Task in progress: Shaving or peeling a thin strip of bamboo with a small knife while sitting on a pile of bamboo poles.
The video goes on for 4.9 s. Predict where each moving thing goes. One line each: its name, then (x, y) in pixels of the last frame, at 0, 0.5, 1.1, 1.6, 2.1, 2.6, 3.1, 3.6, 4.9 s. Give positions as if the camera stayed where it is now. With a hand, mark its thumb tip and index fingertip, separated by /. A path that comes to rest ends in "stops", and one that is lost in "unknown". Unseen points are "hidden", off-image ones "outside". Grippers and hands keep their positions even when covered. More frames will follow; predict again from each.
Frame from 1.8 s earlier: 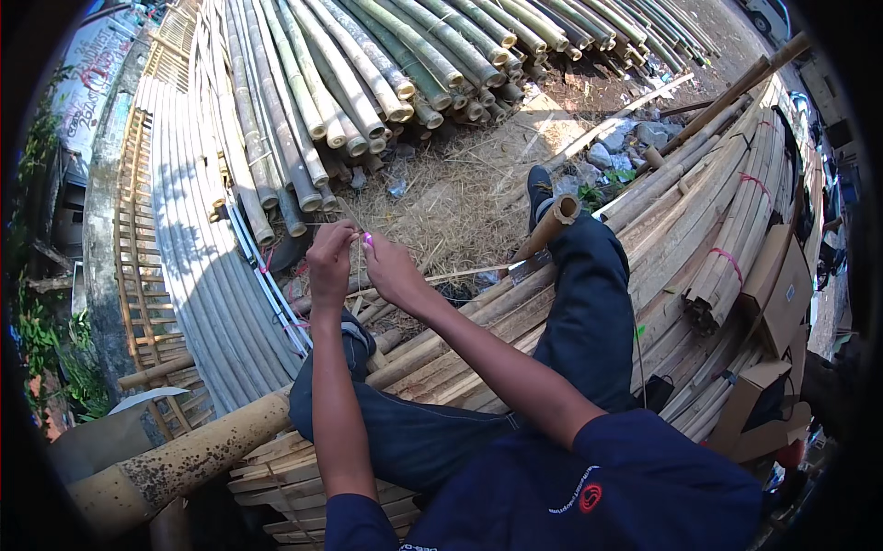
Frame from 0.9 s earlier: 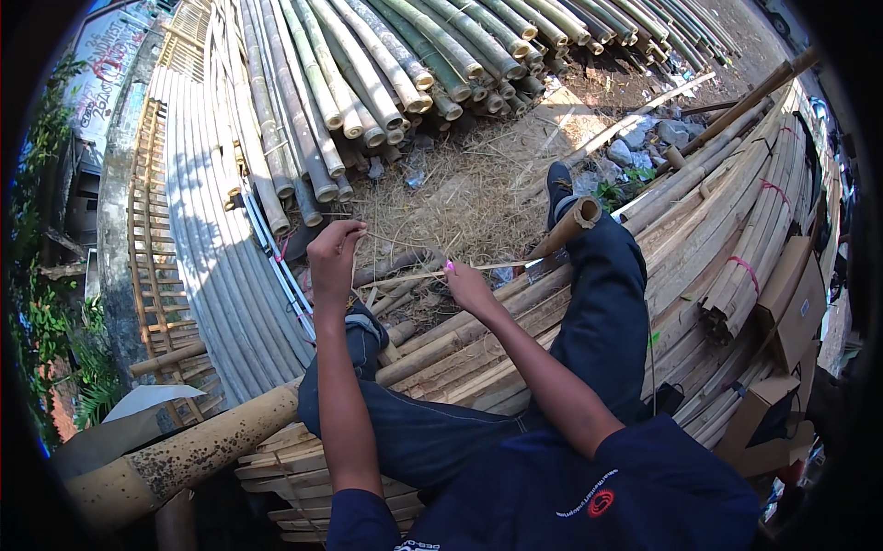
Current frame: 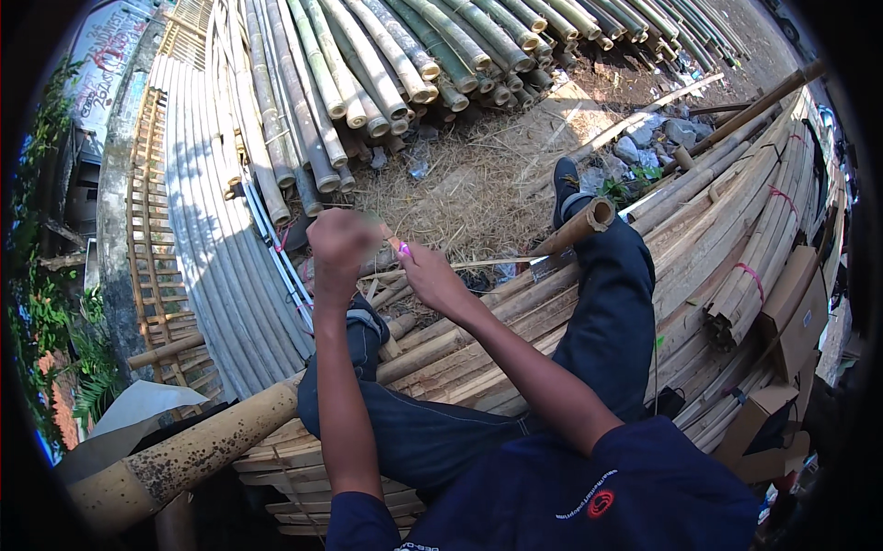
small knife with pink handle: (400, 247) (413, 238) (399, 230) (432, 238) (406, 242) (426, 242) (451, 267) (461, 259) (498, 307)
long thin bamboo strip: (385, 237) (375, 224) (379, 223) (384, 236) (368, 255) (375, 251) (381, 246) (425, 306) (443, 277)
left hand: (370, 233)/(363, 232) (352, 225)/(352, 220) (363, 220)/(361, 217) (368, 213)/(367, 207) (364, 221)/(363, 220) (364, 206)/(358, 204) (364, 203)/(358, 204) (412, 342)/(404, 341) (488, 420)/(496, 405)
right hand: (403, 247)/(410, 258) (419, 241)/(424, 255) (401, 234)/(405, 239) (431, 241)/(435, 252) (400, 245)/(407, 255) (417, 244)/(427, 251) (444, 272)/(455, 269) (445, 257)/(446, 260) (471, 348)/(489, 322)

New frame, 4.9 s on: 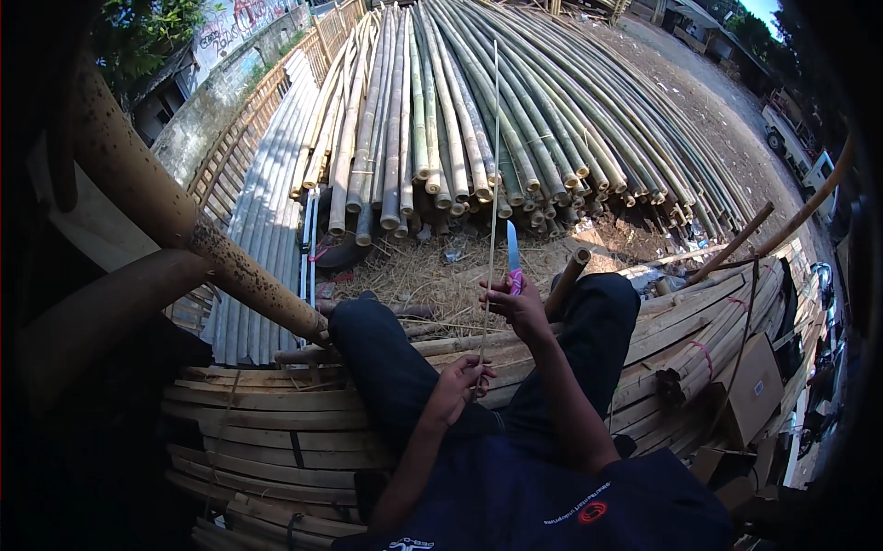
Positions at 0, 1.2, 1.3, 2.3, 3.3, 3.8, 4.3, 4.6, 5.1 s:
small knife with pink handle: (515, 264) (472, 225) (471, 225) (549, 149) (473, 219) (498, 184) (509, 182) (548, 184) (560, 168)
long thin bamboo strip: (493, 234) (503, 116) (501, 119) (522, 141) (482, 155) (490, 175) (503, 182) (515, 226) (479, 206)
left hand: (479, 361)/(487, 356) (470, 218)/(474, 229) (470, 221)/(473, 231) (494, 261)/(499, 272) (464, 215)/(466, 231) (474, 226)/(475, 242) (477, 248)/(474, 262) (465, 329)/(461, 345) (435, 327)/(436, 345)
right hand: (491, 288)/(505, 279) (479, 217)/(481, 214) (476, 217)/(480, 213) (550, 139)/(529, 149) (476, 217)/(484, 215) (503, 185)/(508, 191) (511, 184)/(520, 190) (553, 181)/(558, 188) (552, 163)/(552, 178)

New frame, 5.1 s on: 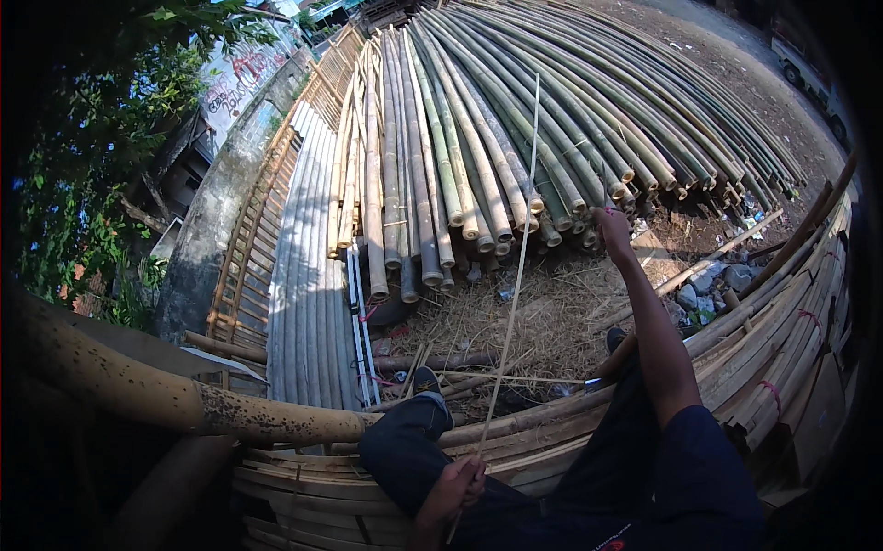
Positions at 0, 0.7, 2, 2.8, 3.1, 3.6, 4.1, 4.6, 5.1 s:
small knife with pink handle: (607, 209) (542, 242) (591, 220) (513, 268) (502, 295) (572, 224) (514, 284) (586, 203) (579, 194)
long thin bamboo strip: (515, 300) (518, 219) (559, 251) (493, 253) (503, 255) (543, 270) (506, 259) (528, 266) (559, 241)
left hand: (477, 455)/(480, 471) (499, 317)/(510, 330) (531, 349)/(530, 369) (487, 307)/(502, 303) (492, 318)/(500, 312) (520, 342)/(532, 337) (499, 325)/(507, 322) (514, 335)/(524, 333) (520, 341)/(530, 348)
right hand: (596, 206)/(599, 223) (527, 242)/(534, 254) (577, 219)/(586, 235) (498, 269)/(506, 282) (511, 291)/(518, 289) (562, 221)/(567, 239) (519, 280)/(531, 280) (576, 210)/(575, 232) (566, 200)/(561, 211)

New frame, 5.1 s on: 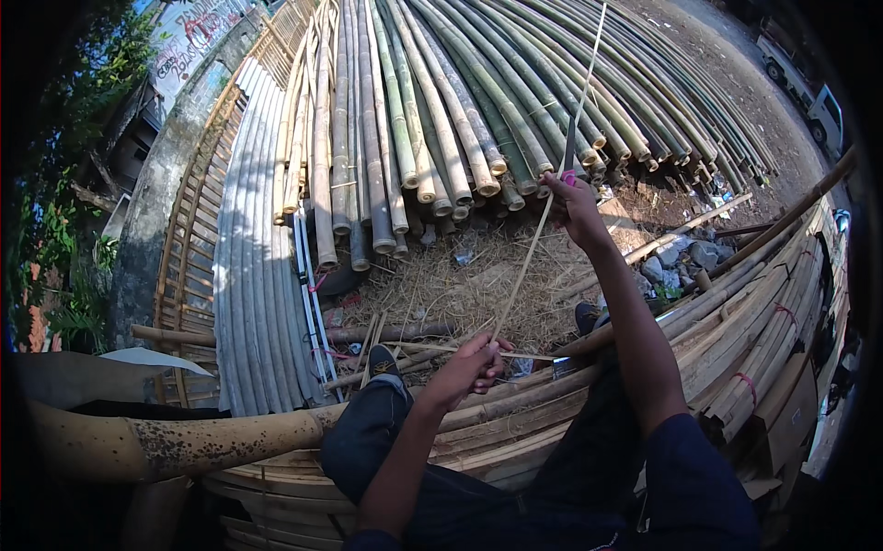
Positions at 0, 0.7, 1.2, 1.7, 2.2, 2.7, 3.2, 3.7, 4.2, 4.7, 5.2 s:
small knife with pink handle: (568, 165) (466, 301) (521, 208) (507, 220) (458, 313) (489, 258) (467, 307) (459, 317) (549, 193) (588, 186) (540, 210)
long thin bamboo strip: (544, 220) (489, 214) (522, 174) (490, 159) (466, 170) (480, 152) (476, 184) (478, 193) (526, 227) (570, 174) (518, 157)
left hand: (495, 337)/(506, 344) (463, 317)/(471, 331) (474, 322)/(478, 336) (457, 307)/(467, 324) (456, 310)/(463, 329) (468, 319)/(477, 335) (458, 314)/(467, 327) (462, 328)/(461, 323) (501, 347)/(497, 354) (511, 335)/(516, 350) (489, 309)/(500, 326)
right hand: (552, 172)/(545, 183) (473, 298)/(484, 294) (514, 205)/(500, 216) (487, 232)/(488, 241) (468, 312)/(478, 307) (490, 262)/(505, 264) (470, 312)/(483, 305) (470, 315)/(480, 310) (541, 198)/(549, 213) (584, 167)/(551, 182) (518, 200)/(517, 221)

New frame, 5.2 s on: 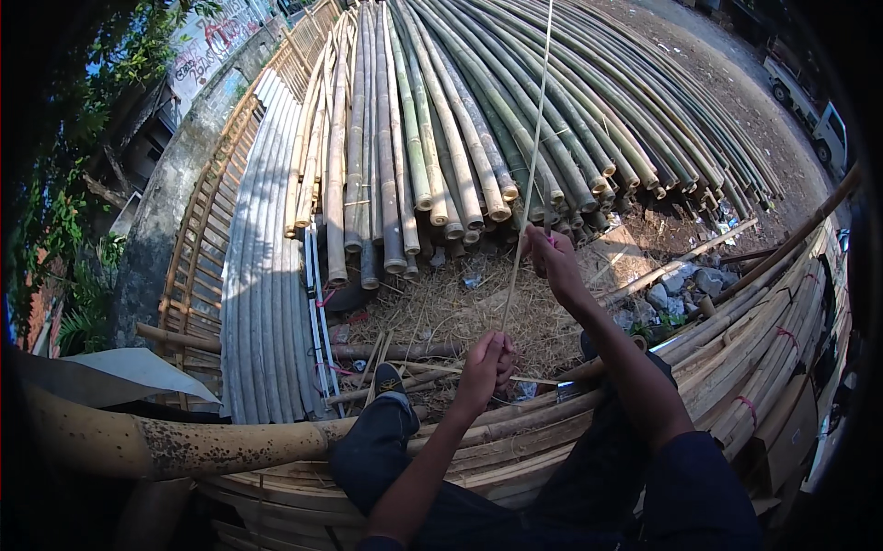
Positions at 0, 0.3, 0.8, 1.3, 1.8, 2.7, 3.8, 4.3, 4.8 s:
small knife with pink handle: (549, 237) (490, 302) (471, 314) (588, 200) (523, 239) (474, 326) (548, 221) (526, 232) (481, 303)
long thin bamboo strip: (530, 186) (504, 184) (490, 208) (557, 200) (507, 209) (483, 232) (517, 221) (495, 228) (479, 243)
left hand: (498, 332)/(508, 347) (481, 332)/(481, 336) (475, 341)/(471, 341) (506, 350)/(510, 363) (490, 330)/(502, 340) (477, 333)/(482, 347) (499, 345)/(498, 363) (493, 334)/(497, 351) (481, 328)/(482, 341)
right hand: (529, 227)/(528, 248) (493, 307)/(504, 306) (484, 302)/(494, 301) (592, 185)/(555, 205) (507, 239)/(513, 256) (482, 324)/(490, 320) (525, 226)/(523, 233) (503, 250)/(496, 253) (488, 302)/(499, 303)

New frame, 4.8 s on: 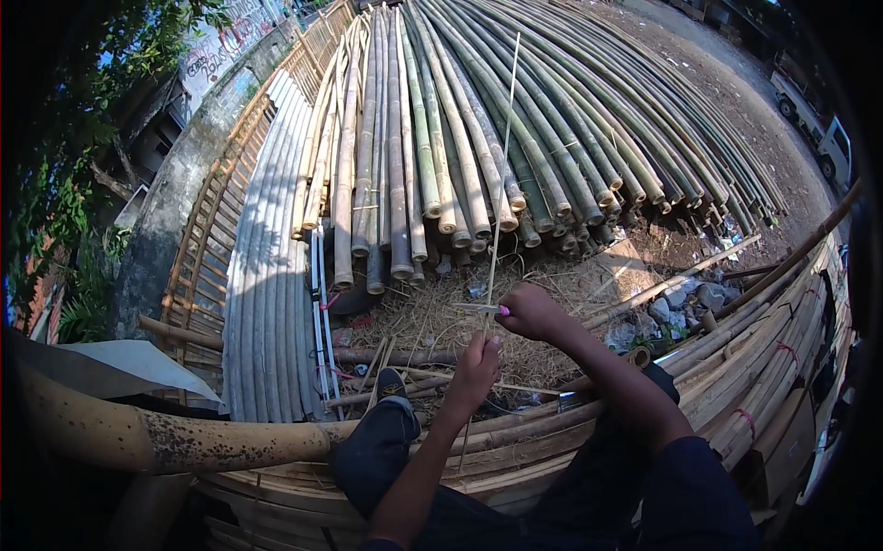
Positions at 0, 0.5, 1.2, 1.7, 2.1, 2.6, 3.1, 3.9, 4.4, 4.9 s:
small knife with pink handle: (494, 310) (587, 232) (542, 250) (500, 314) (481, 336) (596, 213) (485, 337) (601, 217) (522, 272) (506, 295)
long thin bamboo strip: (495, 251) (561, 264) (523, 257) (471, 276) (472, 284) (521, 281) (486, 275) (555, 236) (494, 259) (498, 274)
left hand: (494, 334)/(494, 346) (532, 371)/(526, 384) (509, 344)/(512, 362) (501, 341)/(485, 344) (499, 357)/(486, 355) (525, 371)/(509, 374) (499, 358)/(486, 356) (509, 344)/(514, 356) (482, 330)/(491, 343) (487, 334)/(494, 348)
right hand: (501, 309)/(512, 310) (576, 229)/(583, 242) (521, 256)/(527, 269) (513, 311)/(521, 308) (491, 332)/(499, 329) (576, 214)/(583, 233) (494, 336)/(504, 333) (593, 213)/(596, 233) (524, 289)/(543, 286) (508, 300)/(518, 303)

